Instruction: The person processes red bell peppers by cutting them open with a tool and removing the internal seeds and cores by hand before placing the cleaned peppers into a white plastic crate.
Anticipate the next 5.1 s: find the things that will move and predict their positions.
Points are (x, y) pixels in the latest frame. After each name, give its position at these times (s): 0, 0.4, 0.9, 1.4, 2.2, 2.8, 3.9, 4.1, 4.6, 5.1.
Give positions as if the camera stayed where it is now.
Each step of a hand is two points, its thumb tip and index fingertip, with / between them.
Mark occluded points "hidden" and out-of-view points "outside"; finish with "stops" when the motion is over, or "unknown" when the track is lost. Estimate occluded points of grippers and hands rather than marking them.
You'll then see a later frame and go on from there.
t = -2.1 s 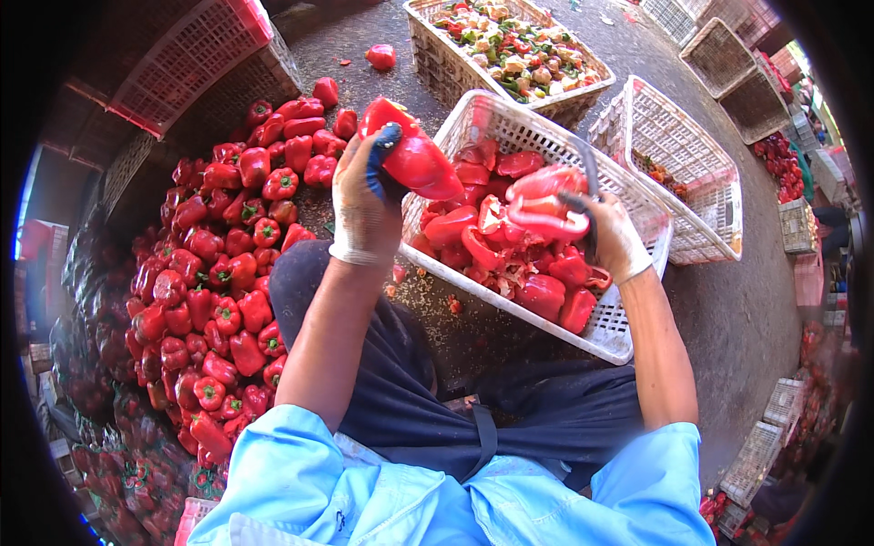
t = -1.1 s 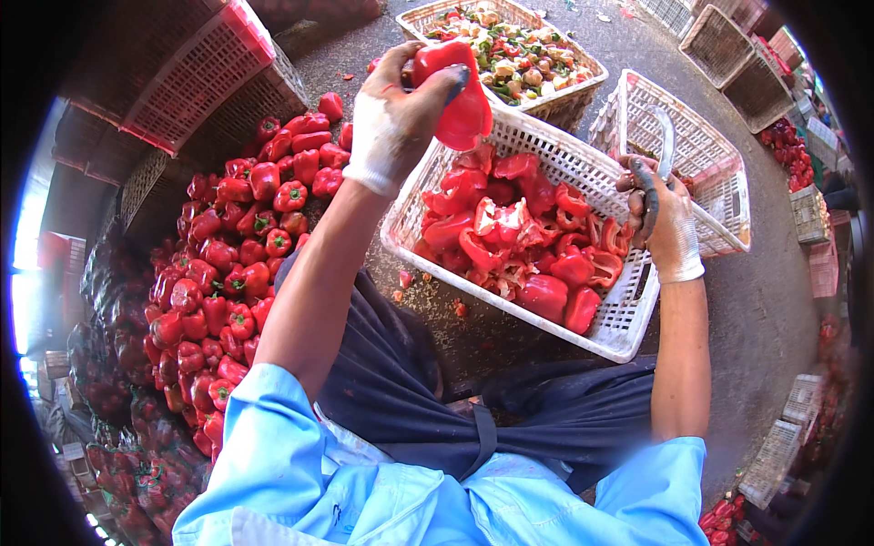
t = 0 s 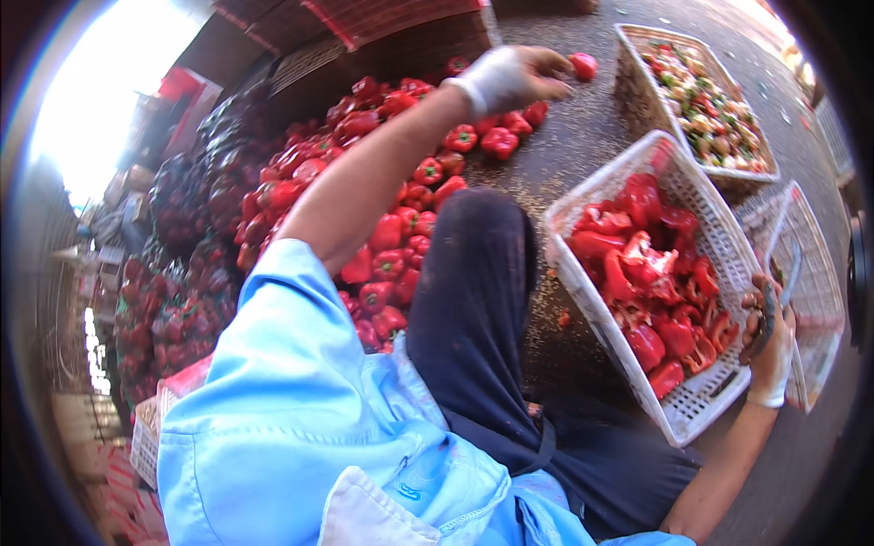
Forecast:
curved knife: (791, 280) (757, 257) (712, 275) (699, 278) (740, 237) (714, 273) (708, 284) (715, 241) (741, 239) (728, 238)
red bell pepper: hidden (349, 214) (360, 223) (355, 176) (685, 220) (659, 231) (646, 198) (662, 263) (673, 270) (656, 264)
left hand: (567, 88)/(567, 70) (360, 219)/(346, 197) (366, 236)/(361, 207) (337, 177)/(337, 162) (691, 220)/(681, 177) (659, 234)/(652, 196) (643, 177)/(634, 162) (667, 248)/(667, 221) (663, 243)/(671, 224) (668, 268)/(661, 221)
right hand: (773, 288)/(763, 280) (750, 281)/(743, 271) (696, 291)/(697, 290) (691, 270)/(689, 268) (724, 227)/(705, 235) (683, 268)/(691, 248) (672, 287)/(677, 275) (681, 269)/(686, 230) (711, 257)/(697, 235) (694, 252)/(693, 240)

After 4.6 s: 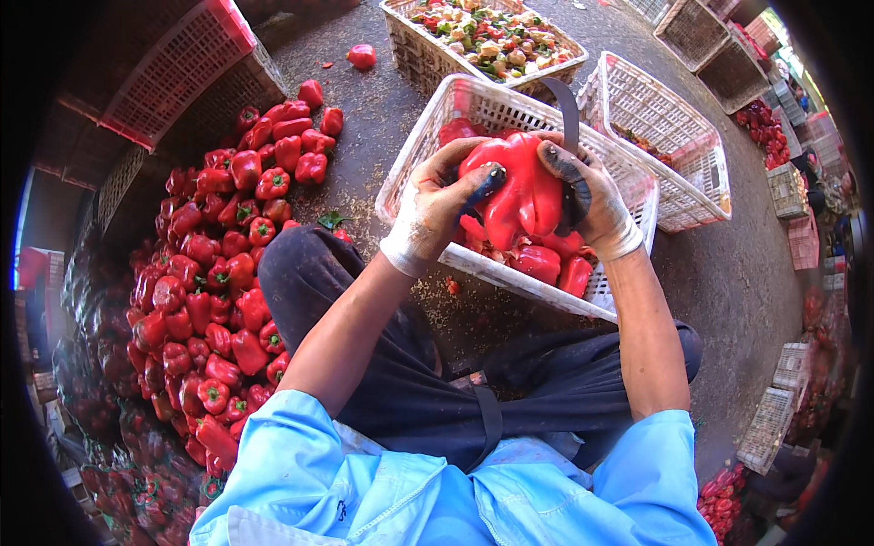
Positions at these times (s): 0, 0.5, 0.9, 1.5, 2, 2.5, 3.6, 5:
curved knife: (569, 120) (557, 128) (545, 139) (585, 139) (577, 137) (578, 132) (543, 121) (546, 137)
red bell pepper: (516, 184) (499, 190) (504, 191) (515, 177) (483, 168) (386, 132) (470, 147) (492, 191)
left hand: (493, 166)/(494, 146) (511, 185)/(485, 150) (509, 192)/(488, 153) (499, 169)/(492, 130) (471, 160)/(460, 115) (368, 120)/(362, 105) (474, 171)/(450, 98) (490, 153)/(493, 155)
right hand: (547, 151)/(525, 141) (529, 157)/(524, 148) (533, 169)/(514, 153) (561, 199)/(551, 162) (557, 174)/(544, 154) (539, 150)/(547, 141) (529, 141)/(515, 152) (501, 180)/(509, 163)

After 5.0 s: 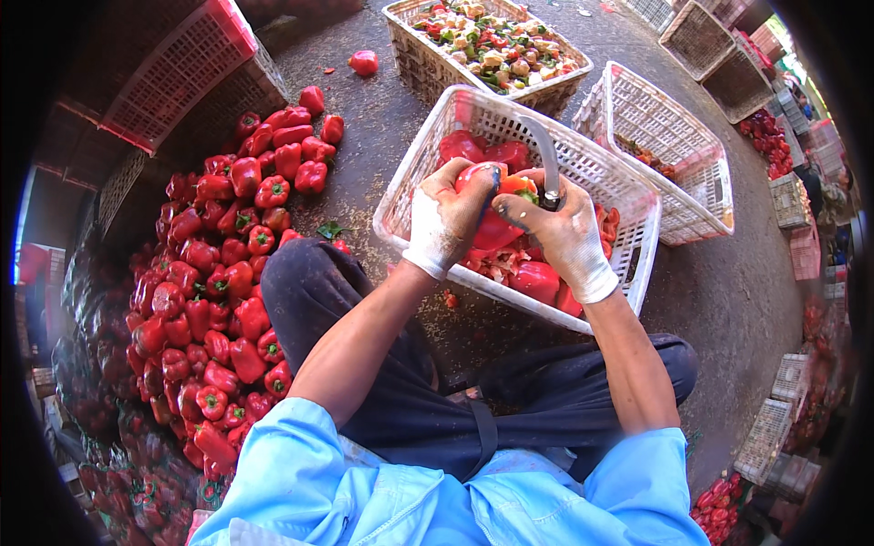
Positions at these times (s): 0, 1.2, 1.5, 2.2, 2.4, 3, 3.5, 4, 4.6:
curved knife: (548, 157) (620, 164) (607, 177) (566, 182) (566, 180) (563, 190) (542, 100) (467, 183) (481, 172)
red bell pepper: (492, 207) (462, 197) (462, 197) hidden hidden hidden hidden hidden hidden
pepper core with stem: (522, 192) (596, 193) (575, 210) (535, 209) (532, 209) (536, 221) hidden hidden hidden
left hand: (489, 171)/(493, 173) (432, 237)/(432, 222) (468, 204)/(455, 198) (520, 199)/(523, 194) (518, 197)/(522, 191) (496, 193)/(496, 201) (508, 270)/(503, 264) (514, 297)/(511, 285) (477, 224)/(477, 201)
right hand: (499, 202)/(509, 183) (605, 178)/(599, 187) (579, 196)/(577, 189) (533, 211)/(535, 203) (549, 191)/(534, 209) (548, 199)/(539, 216) (522, 122)/(529, 122) (466, 205)/(471, 187) (485, 194)/(488, 191)

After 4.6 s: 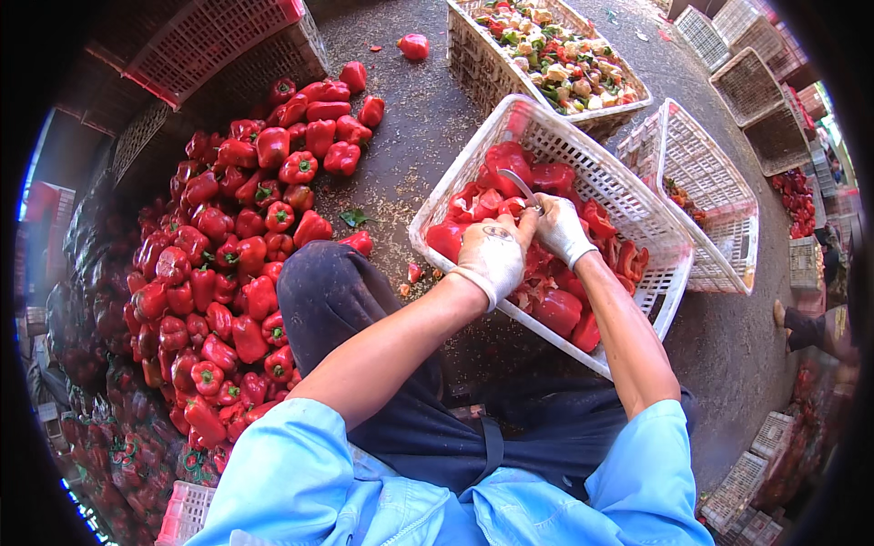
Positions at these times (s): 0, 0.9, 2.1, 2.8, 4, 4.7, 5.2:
curved knife: (522, 188) (641, 82) (572, 222) (522, 179) (540, 219) (588, 216) (614, 219)
red bell pepper: hidden hidden (267, 284) (456, 179) (515, 203) (544, 252) (558, 265)
left hand: (513, 245)/(517, 221) (233, 201)/(233, 183) (263, 286)/(249, 276) (447, 174)/(434, 131) (519, 204)/(495, 170) (547, 255)/(534, 219) (558, 270)/(555, 225)
right hand: (522, 212)/(525, 208) (608, 87)/(600, 86) (552, 235)/(547, 234) (497, 215)/(488, 166) (539, 257)/(551, 212) (563, 252)/(556, 221) (574, 268)/(567, 228)

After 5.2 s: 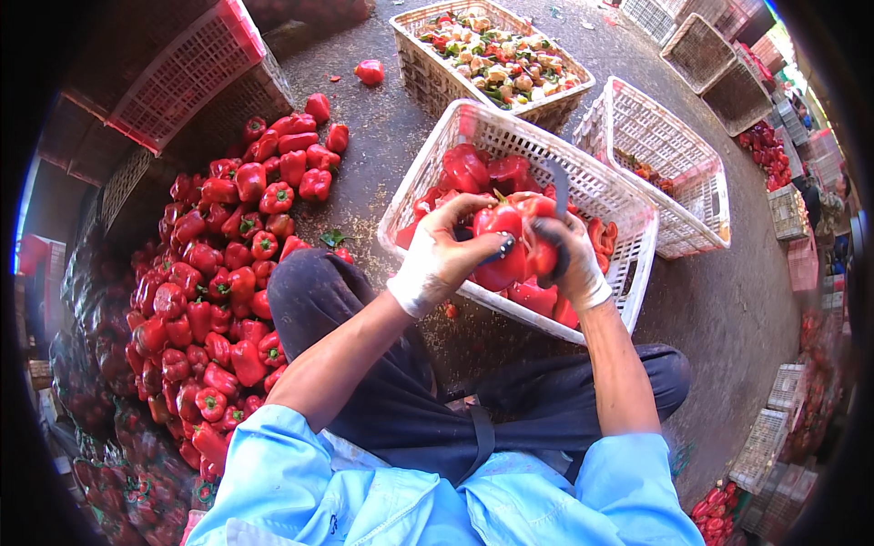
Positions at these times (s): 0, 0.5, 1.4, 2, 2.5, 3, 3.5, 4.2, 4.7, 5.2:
curved knife: (561, 191) (587, 185) (546, 194) (533, 197) (533, 202) (547, 192) (599, 178) (601, 184) (572, 113) (569, 152)
red bell pepper: (513, 242) (457, 190) (511, 251) (501, 254) (507, 258) (500, 247) (487, 241) (485, 207) stops
pepper core with stem: hidden hidden hidden hidden hidden hidden (565, 204) (572, 207) (548, 122) hidden
left hand: (510, 243)/(503, 205) (443, 171)/(438, 158) (513, 229)/(511, 203) (493, 200)/(498, 210) (506, 206)/(504, 212) (496, 195)/(494, 212) (480, 178)/(494, 195) (481, 165)/(478, 166) (253, 302)/(246, 294) (292, 371)/(267, 347)
right hand: (529, 242)/(520, 209) (560, 199)/(566, 186) (521, 228)/(523, 235) (500, 233)/(505, 222) (513, 235)/(505, 233) (517, 219)/(514, 226) (590, 179)/(557, 199) (587, 193)/(570, 219) (564, 110)/(558, 132) (559, 166)/(552, 168)

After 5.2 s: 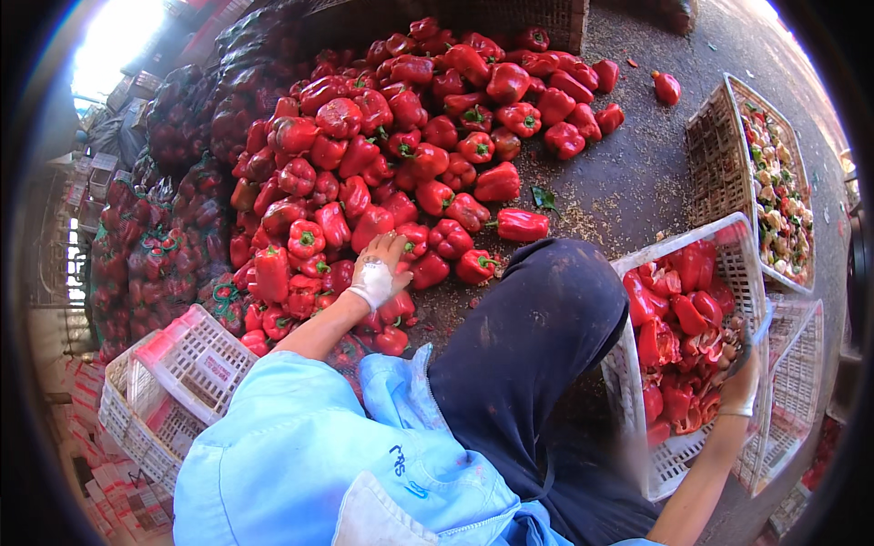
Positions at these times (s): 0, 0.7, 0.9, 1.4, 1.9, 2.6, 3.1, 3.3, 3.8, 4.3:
curved knife: (759, 330) (718, 344) (728, 361) (757, 322) (764, 403) (736, 391) (687, 358) (724, 386) (757, 400) (755, 401)
red bell pepper: (392, 253) (448, 235) (432, 194) (732, 254) (728, 383) (718, 348) (726, 315) (723, 278) (710, 387) (703, 417)
left hand: (409, 273)/(405, 234) (447, 248)/(440, 213) (435, 198)/(420, 178) (724, 231)/(727, 217) (716, 391)/(737, 325) (711, 362)/(727, 308) (725, 302)/(726, 267) (725, 272)/(722, 244) (710, 384)/(731, 347) (686, 434)/(728, 406)
right hand: (746, 332)/(739, 325) (701, 345)/(688, 345) (711, 362)/(694, 358) (733, 337)/(730, 296) (737, 411)/(736, 386) (713, 392)/(743, 371) (673, 384)/(693, 362) (704, 384)/(705, 369) (710, 418)/(725, 385) (712, 416)/(725, 386)

